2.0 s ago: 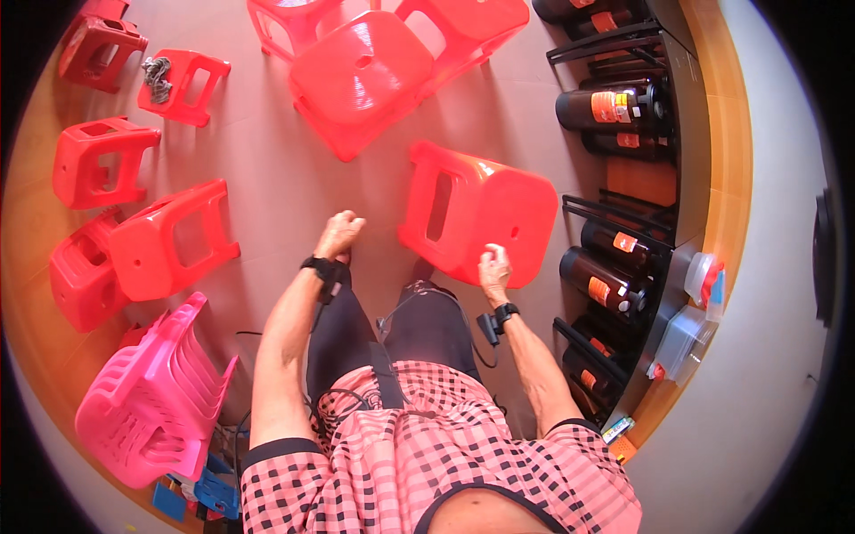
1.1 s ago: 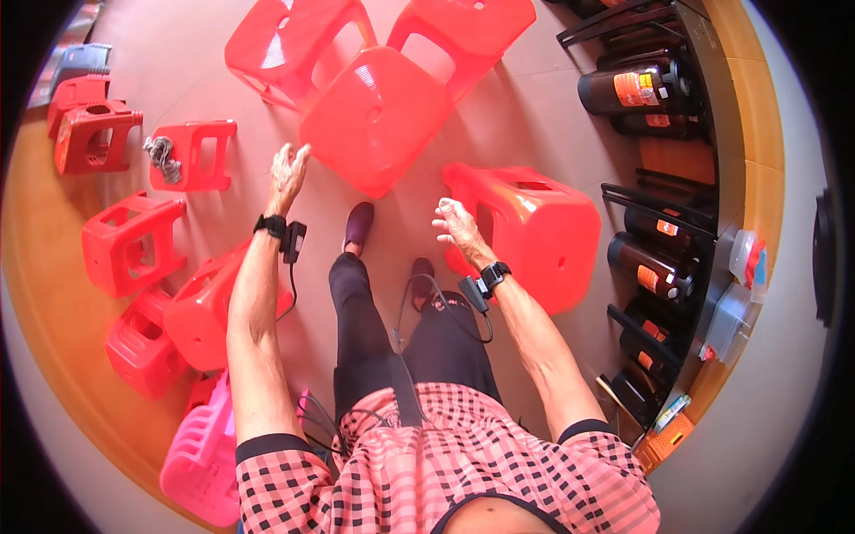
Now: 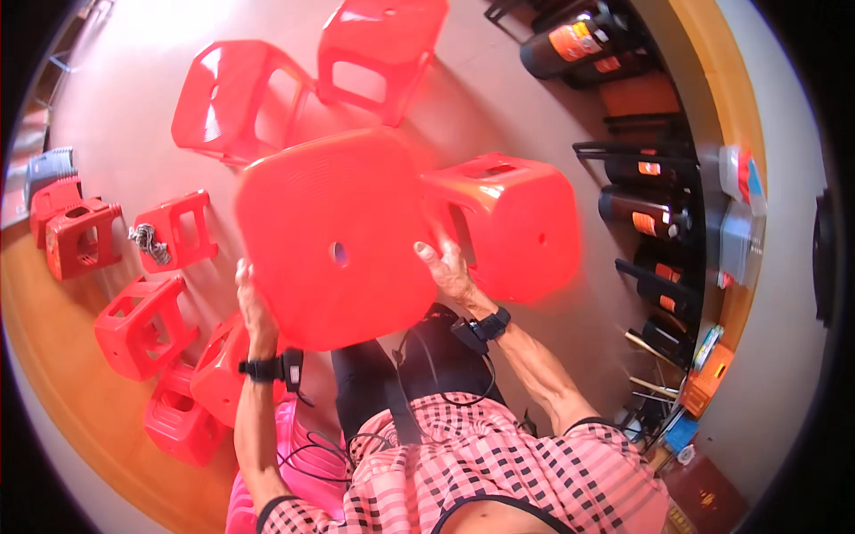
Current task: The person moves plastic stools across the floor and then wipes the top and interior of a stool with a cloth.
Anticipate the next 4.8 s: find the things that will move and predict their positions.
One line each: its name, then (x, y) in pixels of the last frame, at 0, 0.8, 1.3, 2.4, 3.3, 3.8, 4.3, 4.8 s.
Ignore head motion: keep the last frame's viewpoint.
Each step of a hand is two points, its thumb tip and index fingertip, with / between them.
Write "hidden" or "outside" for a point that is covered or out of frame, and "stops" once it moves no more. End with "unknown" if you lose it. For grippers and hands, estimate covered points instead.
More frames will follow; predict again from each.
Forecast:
tall red plastic stool: (339, 240) (414, 262) (535, 276) (530, 213) (513, 213) (510, 210) (520, 216) (528, 221)
tall red plastic stool: (508, 227) (508, 227) hidden (446, 247) (439, 233) (435, 237) (443, 224) (442, 197)
left hand: (243, 267)/(252, 252) (205, 358)/(222, 307) (354, 332)/(366, 292) (508, 226)/(500, 214) (456, 253)/(447, 254) (356, 352)/(355, 356) (365, 318)/(365, 322) (271, 232)/(275, 239)
right hand: (422, 237)/(425, 209) (497, 484)/(530, 459) (623, 352)/(641, 287) (591, 203)/(580, 188) (555, 208)/(564, 185) (528, 227)/(542, 201) (533, 236)/(548, 214) (437, 174)/(437, 168)

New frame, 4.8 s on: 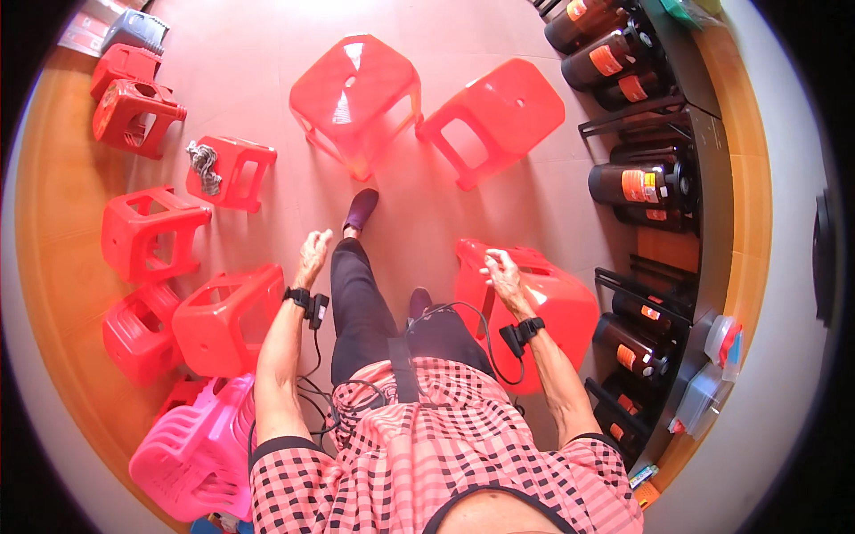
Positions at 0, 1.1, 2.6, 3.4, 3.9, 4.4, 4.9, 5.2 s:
tall red plastic stool: (355, 101) (317, 137) (577, 281) (526, 359) (492, 376) (473, 335) (478, 331) (487, 331)
left hand: (324, 228)/(322, 234) (263, 127)/(267, 124) (662, 220)/(643, 205) (611, 337)/(600, 320) (544, 362)/(538, 357) (513, 323)/(518, 320) (502, 309)/(518, 308) (452, 260)/(452, 254)
right hand: (487, 251)/(487, 246) (366, 136)/(380, 144) (500, 318)/(525, 323) (455, 352)/(478, 368) (437, 387)/(438, 376) (431, 339)/(425, 327) (424, 323)/(422, 313) (404, 307)/(398, 297)

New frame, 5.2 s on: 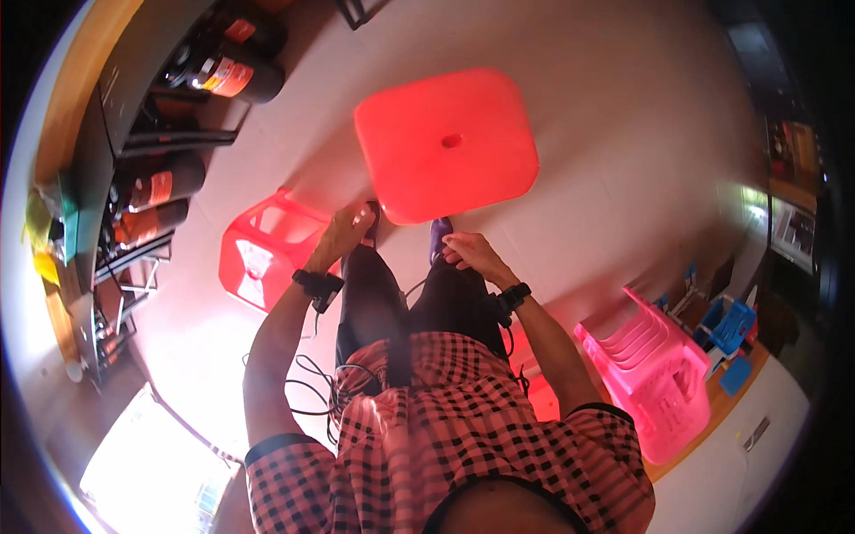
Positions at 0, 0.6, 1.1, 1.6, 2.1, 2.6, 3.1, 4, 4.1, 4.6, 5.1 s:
tall red plastic stool: (274, 251) (274, 251) (278, 268) (261, 264) (100, 215) (45, 111) hidden (421, 31) (421, 39) (422, 68) (412, 73)
left hand: (374, 209)/(371, 203) (313, 289)/(315, 296) (275, 312)/(294, 306) (241, 308)/(252, 298) (46, 251)/(63, 218) unknown
right hand: (453, 232)/(446, 235) (401, 250)/(401, 252) (292, 232)/(316, 205) (276, 252)/(285, 229) (143, 323)/(139, 233) (175, 406)/(180, 176) (423, 261)/(496, 86) (464, 181)/(462, 160) (463, 171)/(458, 156) (447, 160)/(443, 155) (409, 164)/(424, 165)

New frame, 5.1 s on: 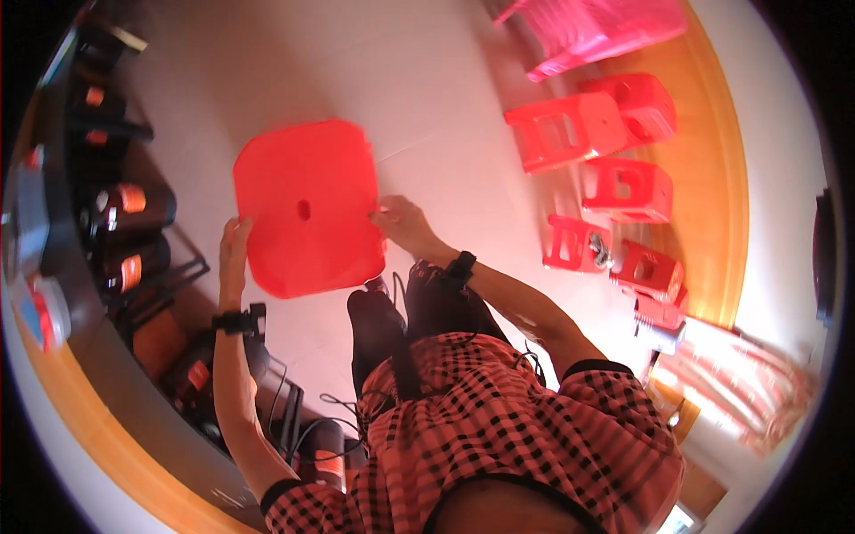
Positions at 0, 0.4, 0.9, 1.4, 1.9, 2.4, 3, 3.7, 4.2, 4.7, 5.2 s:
tall red plastic stool: (309, 208) (322, 193) stops
left hand: (247, 218)/(250, 210) (257, 227)/(262, 220) (369, 274)/(364, 274) (392, 248)/(383, 247) (408, 237)/(398, 234) (421, 246)/(413, 242) (474, 263)/(465, 259) (498, 259)/(491, 254) (515, 255)/(508, 251) (554, 384)/(547, 392) (530, 386)/(520, 399)
right hand: (375, 211)/(377, 198) (417, 259)/(418, 264) (482, 331)/(482, 328) (487, 417)/(480, 410) (492, 425)/(486, 416) (504, 443)/(496, 433) (509, 456)/(502, 446) (512, 442)/(503, 434) (512, 433)/(503, 427) (534, 424)/(527, 414) (517, 417)/(506, 420)

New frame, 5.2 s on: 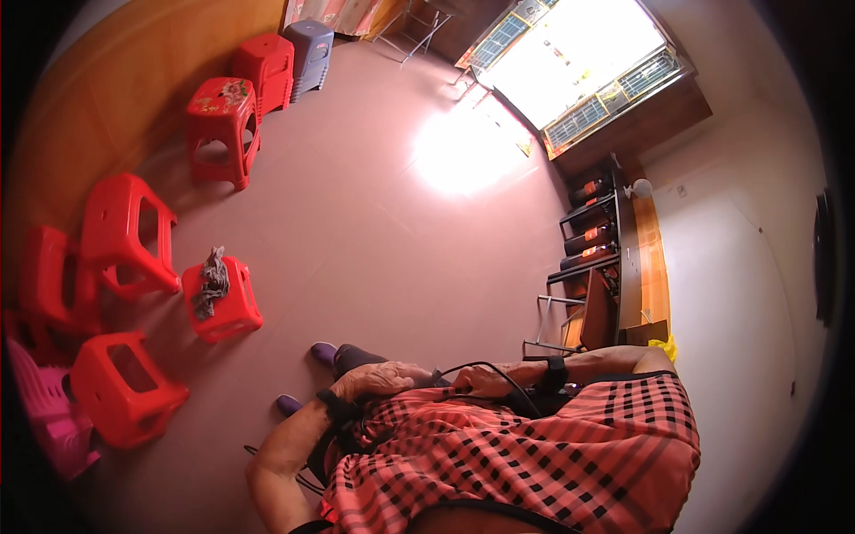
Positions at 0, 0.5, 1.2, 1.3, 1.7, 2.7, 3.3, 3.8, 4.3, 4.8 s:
right hand: (455, 396)/(459, 392) (456, 400)/(463, 402) (456, 406)/(459, 399) (454, 402)/(458, 395) (458, 393)/(462, 387) (467, 381)/(477, 379) (471, 380)/(469, 384) (462, 375)/(460, 376) (434, 341)/(431, 348) (480, 374)/(487, 380)

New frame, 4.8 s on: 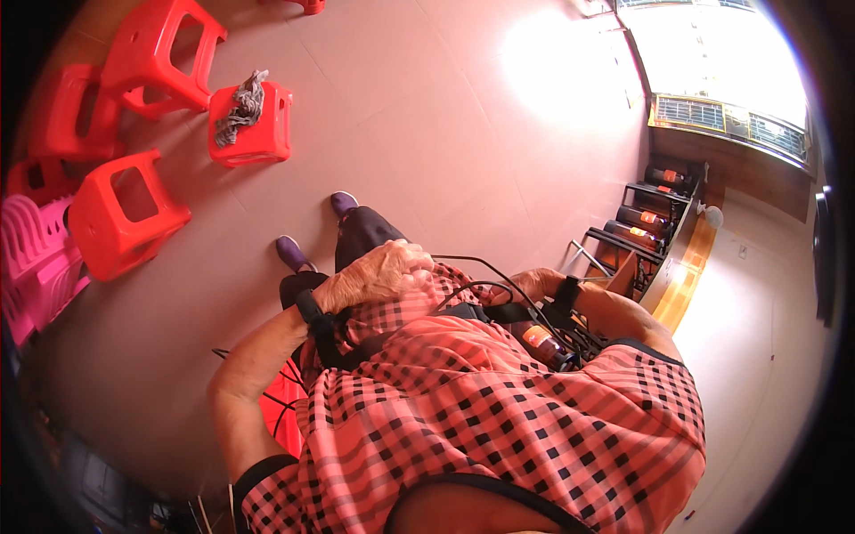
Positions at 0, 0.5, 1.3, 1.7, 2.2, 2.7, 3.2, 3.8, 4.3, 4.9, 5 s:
small red plastic stool: (250, 124) (250, 124) (250, 124) (250, 124) (250, 124) (250, 124) (250, 124) (250, 124) (281, 185) (317, 257) (339, 268)
gray cloth: (242, 108) (242, 108) (242, 108) (242, 108) (242, 108) (242, 108) (242, 108) (242, 108) (280, 188) (326, 275) (354, 288)
left hand: (425, 268)/(428, 264) (428, 265)/(434, 259) (384, 238)/(388, 234) (306, 262)/(309, 260) (330, 332)/(332, 325) (259, 252)/(254, 257) (303, 277)/(300, 281) (248, 241)/(268, 241) (258, 234)/(275, 226) (301, 296)/(311, 298) (317, 299)/(326, 304)
right hand: (489, 301)/(492, 308) (484, 299)/(490, 292) (475, 273)/(469, 269) (481, 234)/(485, 240) (421, 173)/(427, 180) (406, 155)/(409, 163) (348, 151)/(354, 158) (273, 125)/(273, 107) (267, 146)/(276, 126) (347, 230)/(347, 207) (382, 247)/(389, 227)

